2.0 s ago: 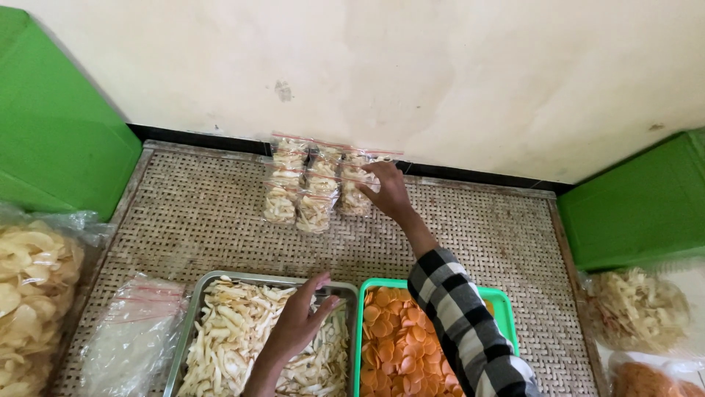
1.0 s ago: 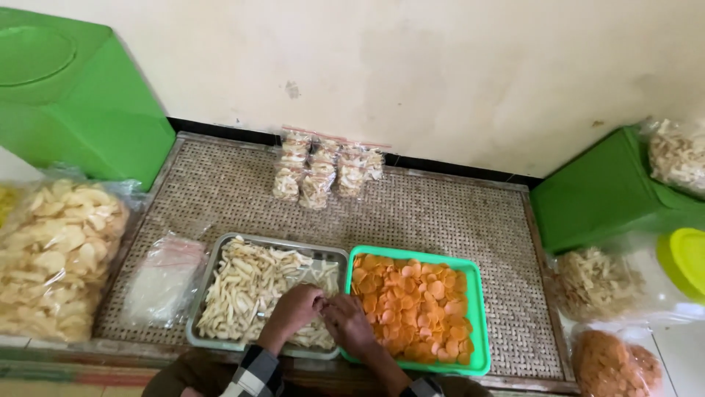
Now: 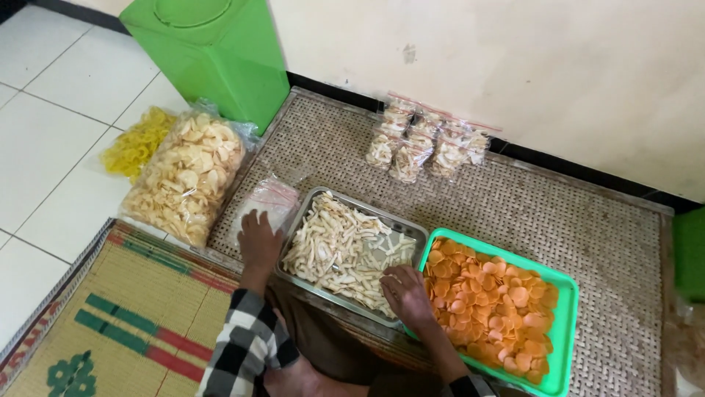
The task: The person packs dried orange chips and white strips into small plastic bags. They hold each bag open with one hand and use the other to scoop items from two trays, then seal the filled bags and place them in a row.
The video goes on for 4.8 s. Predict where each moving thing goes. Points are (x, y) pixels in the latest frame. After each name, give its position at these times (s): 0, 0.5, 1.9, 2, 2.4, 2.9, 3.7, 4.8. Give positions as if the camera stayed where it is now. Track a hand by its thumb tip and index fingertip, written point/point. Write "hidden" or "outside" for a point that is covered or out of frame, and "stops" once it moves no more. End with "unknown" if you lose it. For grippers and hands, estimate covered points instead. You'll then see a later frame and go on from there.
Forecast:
small clear zip bag with red seal: hidden (263, 210) (379, 247) (375, 251) (396, 262) (410, 292) (419, 296) (416, 277)
left hand: (280, 230)/(264, 213) (261, 233)/(265, 235) (359, 234)/(368, 235) (360, 233)/(365, 225) (416, 268)/(392, 261) (420, 290)/(413, 292) (420, 303)/(425, 294) (405, 288)/(412, 291)
right hand: (381, 285)/(381, 279) (384, 285)/(382, 280) (399, 257)/(398, 256) (396, 261)/(397, 259) (388, 281)/(390, 282) (405, 303)/(406, 303) (419, 303)/(416, 312) (426, 293)/(429, 290)

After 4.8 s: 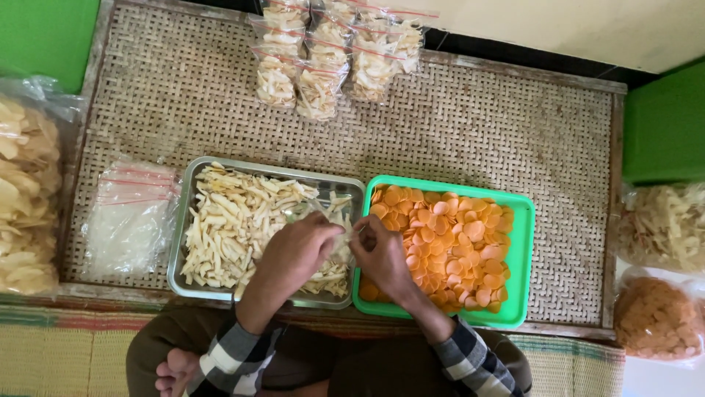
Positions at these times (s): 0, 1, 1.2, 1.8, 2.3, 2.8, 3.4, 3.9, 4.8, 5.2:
small clear zip bag with red seal: (336, 226) (301, 226) (302, 229) (288, 216) (296, 227) (320, 240) (307, 223) (317, 229) (303, 224) (306, 220)
left hand: (324, 245)/(333, 246) (291, 211)/(295, 212) (291, 215)/(297, 202) (267, 210)/(268, 216) (277, 214)/(281, 219) (302, 234)/(305, 232) (287, 208)/(288, 217) (295, 222)/(296, 229) (286, 214)/(286, 218) (289, 210)/(292, 212)
right hand: (353, 238)/(355, 234) (322, 263)/(322, 263) (324, 260)/(322, 263) (328, 257)/(326, 249) (328, 249)/(330, 245) (330, 241)/(333, 237) (312, 264)/(309, 251) (328, 286)/(326, 279) (330, 250)/(332, 246) (323, 258)/(312, 251)

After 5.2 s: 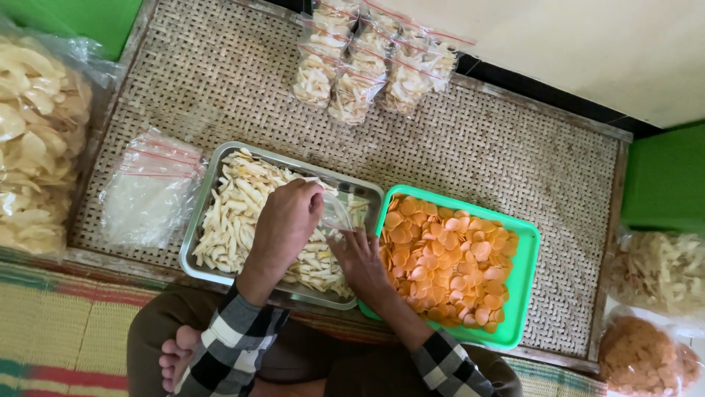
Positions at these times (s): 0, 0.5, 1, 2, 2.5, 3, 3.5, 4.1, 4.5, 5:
small clear zip bag with red seal: (334, 212) (335, 219) (344, 228) (330, 215) (335, 215) (335, 216) (337, 219) (342, 222) (321, 211) (339, 223)
left hand: (319, 200)/(322, 201) (322, 204)/(321, 213) (333, 214)/(333, 219) (314, 200)/(315, 211) (321, 199)/(321, 209) (320, 203)/(320, 211) (322, 206)/(322, 214) (329, 214)/(330, 222) (305, 199)/(308, 207) (327, 210)/(329, 215)
right hand: (339, 252)/(329, 244) (336, 255)/(339, 253) (359, 251)/(364, 242) (392, 214)/(384, 217) (329, 248)/(330, 243) (339, 254)/(341, 255) (341, 259)/(346, 259) (344, 239)/(349, 231) (332, 257)/(325, 252) (333, 261)/(329, 261)

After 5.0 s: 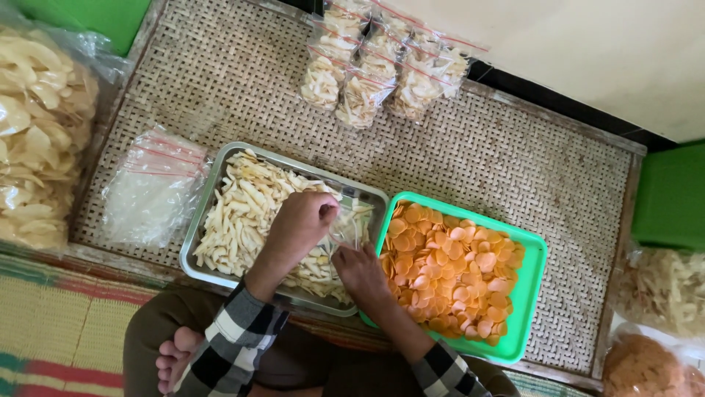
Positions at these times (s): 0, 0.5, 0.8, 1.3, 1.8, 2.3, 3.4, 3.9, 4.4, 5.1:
right hand: (339, 263)/(335, 263) (346, 283)/(342, 276) (364, 241)/(363, 237) (373, 233)/(370, 229) (337, 260)/(333, 252) (336, 259)/(338, 260) (357, 231)/(360, 229) (365, 258)/(364, 255) (347, 266)/(344, 262) (356, 266)/(357, 261)

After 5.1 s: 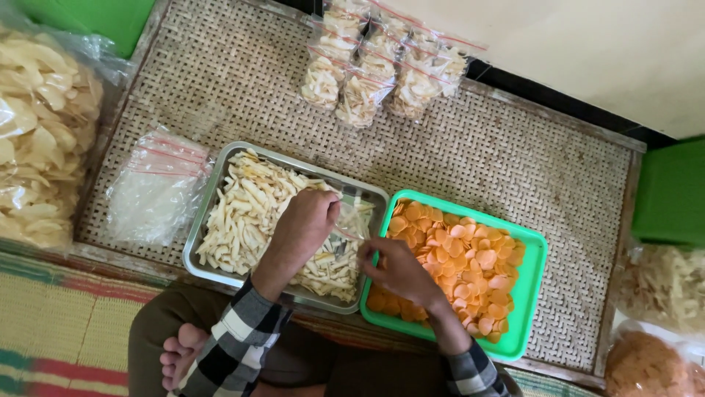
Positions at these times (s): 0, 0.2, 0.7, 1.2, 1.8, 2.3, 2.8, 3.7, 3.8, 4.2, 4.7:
right hand: (357, 266)/(358, 261) (371, 267)/(372, 258) (367, 238)/(371, 236) (382, 232)/(378, 225) (337, 267)/(325, 255) (342, 268)/(344, 270) (374, 236)/(375, 235) (349, 272)/(325, 253) (344, 269)/(332, 258) (353, 258)/(348, 267) (374, 238)/(383, 236)

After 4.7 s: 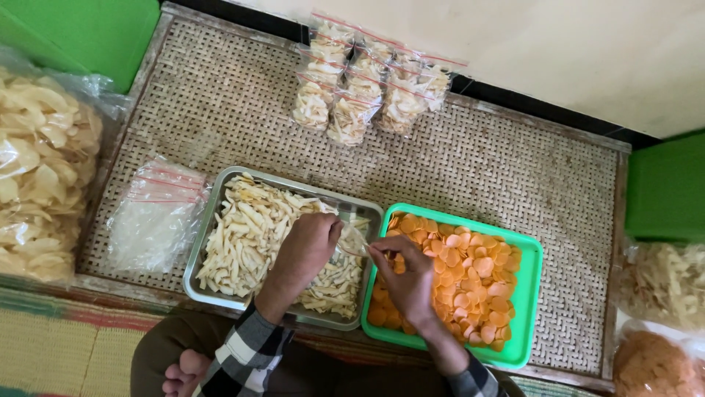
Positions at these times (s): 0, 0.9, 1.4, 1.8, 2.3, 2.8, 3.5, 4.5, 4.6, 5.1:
dried white strip: hidden hidden hidden hidden hidden hidden hidden (353, 268) (358, 248) (356, 237)
left hand: (343, 225)/(340, 234) (333, 215)/(331, 227) (334, 217)/(332, 224) (338, 219)/(336, 229) (339, 219)/(335, 232) (348, 223)/(345, 237) (343, 220)/(339, 230) stops
right hand: (364, 251)/(372, 248) (351, 288)/(354, 286) (323, 282)/(321, 277) (320, 273)/(317, 270) (349, 276)/(350, 275) (361, 246)/(357, 248) (326, 277)/(320, 269) (349, 277)/(352, 267) (359, 259)/(365, 253) (362, 240)/(365, 238)

